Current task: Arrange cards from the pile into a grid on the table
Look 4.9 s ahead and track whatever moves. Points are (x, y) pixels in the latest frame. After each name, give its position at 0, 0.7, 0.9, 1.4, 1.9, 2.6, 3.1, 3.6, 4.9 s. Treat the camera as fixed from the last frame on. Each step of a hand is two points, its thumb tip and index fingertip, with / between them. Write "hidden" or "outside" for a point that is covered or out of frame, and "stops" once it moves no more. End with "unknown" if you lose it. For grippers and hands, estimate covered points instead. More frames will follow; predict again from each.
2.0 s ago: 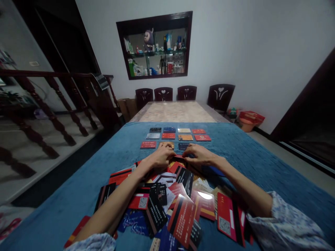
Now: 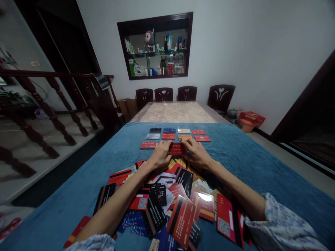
red card with white lettering: (177, 149) (174, 142) (171, 138) (169, 135) stops
left hand: (170, 155)/(174, 145) (167, 148)/(169, 139) (166, 144)/(168, 136) (163, 140)/(165, 135) (163, 140)/(166, 136) (163, 141)/(164, 138) (160, 139)/(164, 137) (161, 141)/(166, 138) (179, 163)/(181, 165)
right hand: (185, 154)/(180, 144) (180, 148)/(178, 140) (177, 143)/(177, 139) (174, 139)/(175, 136) (173, 139)/(174, 136) (173, 141)/(173, 138) (174, 141)/(173, 137) (176, 138)/(175, 135) (185, 160)/(184, 159)

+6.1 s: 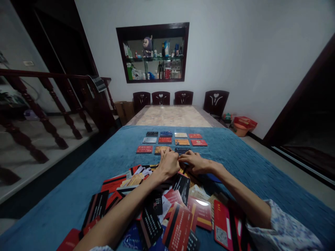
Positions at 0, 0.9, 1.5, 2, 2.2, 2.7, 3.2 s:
gold card: hidden (190, 162) (190, 162) (187, 165) (187, 159) (183, 157) (181, 150)
left hand: (176, 160)/(178, 163) (180, 166)/(180, 167) (185, 169)/(185, 164) (183, 165)/(184, 166) (180, 160)/(181, 164) (174, 162)/(182, 153) (170, 157)/(177, 146)
right hand: (192, 170)/(177, 165) (198, 156)/(195, 159) (193, 156)/(190, 159) (190, 167)/(189, 168) (192, 162)/(189, 165) (192, 159)/(188, 155) (189, 157)/(184, 145)

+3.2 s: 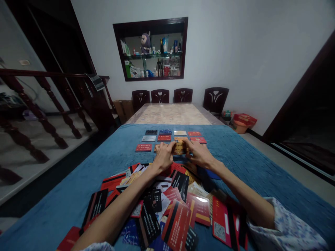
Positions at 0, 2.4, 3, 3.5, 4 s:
gold card: (180, 148) (162, 147) stops
left hand: (169, 155)/(176, 144) (156, 152)/(160, 148) (163, 169)/(173, 169) (167, 172)/(170, 170) (171, 169)/(169, 168)
right hand: (188, 155)/(183, 143) (169, 152)/(167, 146) (184, 157)/(180, 154) (184, 163)/(180, 161) (181, 170)/(181, 165)

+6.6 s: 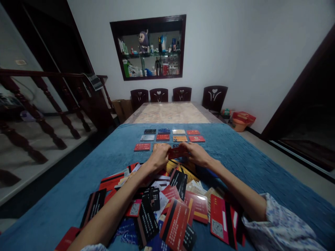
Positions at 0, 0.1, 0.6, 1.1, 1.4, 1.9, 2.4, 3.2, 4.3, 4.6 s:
red card with gold emblem: (177, 151) (177, 151) (178, 148) (187, 143) (192, 138) (197, 134) (197, 134) (197, 136) stops
left hand: (167, 153)/(170, 155) (167, 153)/(170, 155) (168, 150)/(171, 146) (179, 149)/(181, 140) (184, 145)/(186, 135) (190, 140)/(190, 134) (193, 140)/(191, 136) (192, 142)/(191, 139) (190, 147)/(191, 143) (190, 153)/(192, 149)
right hand: (185, 153)/(178, 148) (185, 154)/(178, 147) (185, 153)/(178, 143) (193, 148)/(189, 137) (196, 144)/(194, 134) (202, 140)/(198, 132) (203, 140)/(199, 134) (204, 141)/(199, 138) (206, 141)/(202, 135) (208, 147)/(204, 145)

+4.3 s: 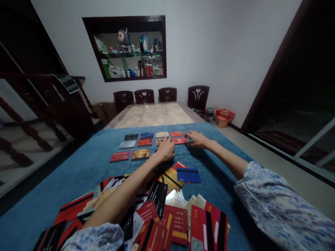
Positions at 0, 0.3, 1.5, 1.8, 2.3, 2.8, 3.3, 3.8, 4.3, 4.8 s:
blue card: (188, 175) (188, 175) (189, 174) (192, 174) (191, 168) (190, 165) (189, 162) (193, 162) (186, 165) (185, 164)
left hand: (172, 152)/(174, 147) (173, 158)/(174, 154) (181, 181)/(180, 178) (182, 179)/(180, 178) (180, 169)/(183, 173) (177, 168)/(179, 173) (179, 170)/(181, 172) (177, 166)/(183, 164) (181, 167)/(185, 166) (173, 166)/(181, 160)
right hand: (189, 143)/(185, 138) (191, 150)/(187, 148) (193, 188)/(188, 174) (196, 183)/(189, 172) (198, 170)/(192, 171) (198, 168)/(194, 168) (198, 161)/(195, 161) (196, 160)/(191, 158) (188, 165)/(185, 164) (193, 165)/(188, 161)

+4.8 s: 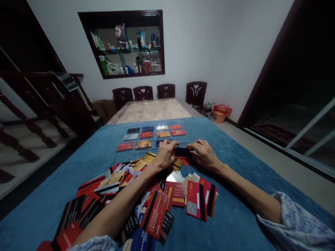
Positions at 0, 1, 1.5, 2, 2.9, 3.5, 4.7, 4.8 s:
blue card: (183, 151) (181, 151) (182, 149) (180, 148) (165, 137) (152, 128) (148, 128) (148, 128)
left hand: (172, 153)/(179, 147) (171, 155)/(177, 147) (172, 155)/(176, 146) (171, 155)/(174, 144) (157, 143)/(160, 136) (145, 133)/(147, 129) stops
right hand: (189, 151)/(185, 148) (189, 156)/(183, 147) (189, 154)/(184, 144) (186, 153)/(183, 142) (171, 143)/(168, 134) (157, 132)/(156, 127) (154, 130)/(152, 128) (154, 131)/(152, 128)

